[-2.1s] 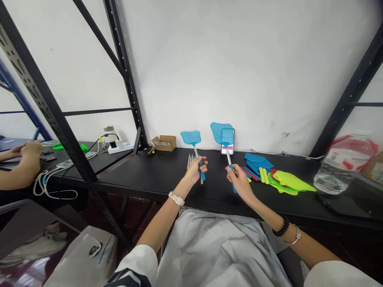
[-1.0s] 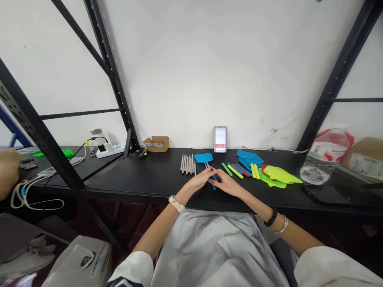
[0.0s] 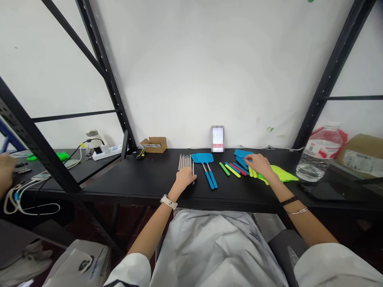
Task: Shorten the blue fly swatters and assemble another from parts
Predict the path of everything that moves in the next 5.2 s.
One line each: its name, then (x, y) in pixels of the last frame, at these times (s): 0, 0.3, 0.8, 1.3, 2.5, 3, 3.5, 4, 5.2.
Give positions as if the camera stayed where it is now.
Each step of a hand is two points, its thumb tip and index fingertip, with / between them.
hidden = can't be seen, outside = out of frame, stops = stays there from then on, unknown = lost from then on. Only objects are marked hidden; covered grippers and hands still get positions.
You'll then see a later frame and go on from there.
telescopic metal rod: (193, 171) (192, 170) (205, 168) (210, 167) (197, 149) (197, 148) (198, 148) (199, 148) (206, 153)
left hand: (196, 176)/(192, 179) (193, 175)/(188, 181) (206, 170)/(203, 176) (218, 173)/(217, 174) (206, 157)/(207, 157) (206, 158)/(207, 158) (207, 158)/(207, 158) (207, 159)/(207, 158) (214, 166)/(214, 168)
right hand: (247, 160)/(245, 161) (243, 164)/(242, 165) (245, 166)/(240, 166) (245, 161)/(244, 155) (215, 182)/(218, 178) stops

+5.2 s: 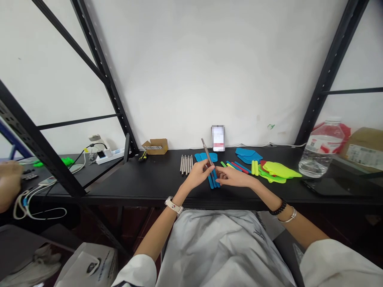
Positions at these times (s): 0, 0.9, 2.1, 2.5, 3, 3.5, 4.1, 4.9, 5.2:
telescopic metal rod: (207, 153) (224, 159) (247, 143) (244, 145) (238, 149) (235, 153) (233, 157) (238, 151) (229, 155)
blue handle grip: (215, 176) (220, 178) (209, 161) (208, 166) (209, 165) (204, 162) (203, 163) (207, 161) (197, 159)
left hand: (215, 166)/(215, 168) (226, 175)/(221, 180) (212, 164)/(209, 166) (217, 168)/(213, 169) (218, 166)/(214, 172) (210, 163)/(208, 163) (206, 157)/(197, 166) (208, 160)/(209, 166) (199, 160)/(198, 164)
right hand: (216, 181)/(217, 178) (225, 161)/(219, 157) (254, 138)/(250, 139) (250, 140)/(246, 141) (240, 149)/(234, 148) (235, 155)/(229, 152) (230, 161)/(225, 157) (236, 152)/(229, 151) (235, 152)/(229, 151)

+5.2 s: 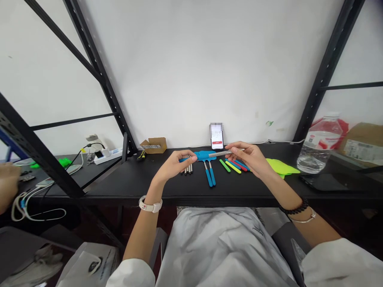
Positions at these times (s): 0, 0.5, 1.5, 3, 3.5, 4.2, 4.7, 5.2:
telescopic metal rod: (227, 152) (216, 157) (196, 166) (191, 165) (195, 163) (207, 163) (206, 161) (207, 159)
blue handle grip: (195, 158) (183, 157) (179, 168) (176, 167) (178, 166) (182, 169) stops
blue mesh swatter head: (245, 150) (245, 150) (245, 150) (241, 146) (245, 118) (243, 133) (244, 134) (250, 133)
left hand: (197, 158)/(196, 162) (187, 156)/(185, 163) (191, 169)/(184, 176) (187, 168)/(181, 175) (189, 167)/(181, 174) (195, 169)/(189, 175) (195, 168)/(190, 173) (195, 167)/(191, 173)
right hand: (233, 149)/(227, 148) (230, 153)/(230, 163) (253, 152)/(256, 158) (241, 149)/(243, 149) (251, 126)/(250, 125) (233, 148)/(234, 146) (231, 151)/(233, 152) (233, 151)/(235, 153)

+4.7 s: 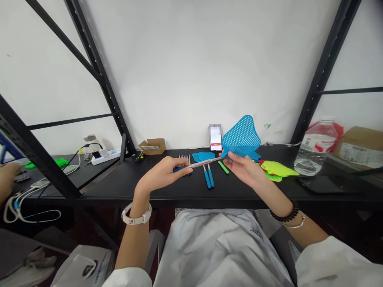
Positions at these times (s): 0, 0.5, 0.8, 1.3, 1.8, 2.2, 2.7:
telescopic metal rod: (205, 163) (206, 161) (207, 161) (207, 160) (210, 154) stops
blue handle grip: (179, 169) (179, 168) (181, 168) (182, 167) (189, 163) stops
blue mesh swatter head: (241, 136) (246, 136) (247, 136) (249, 136) (247, 140) (249, 137) (249, 135)
left hand: (193, 169)/(189, 174) (193, 168)/(190, 175) (193, 168)/(189, 177) (195, 166)/(190, 174) (199, 162)/(194, 161) (201, 163)/(196, 164) (201, 163)/(196, 169)

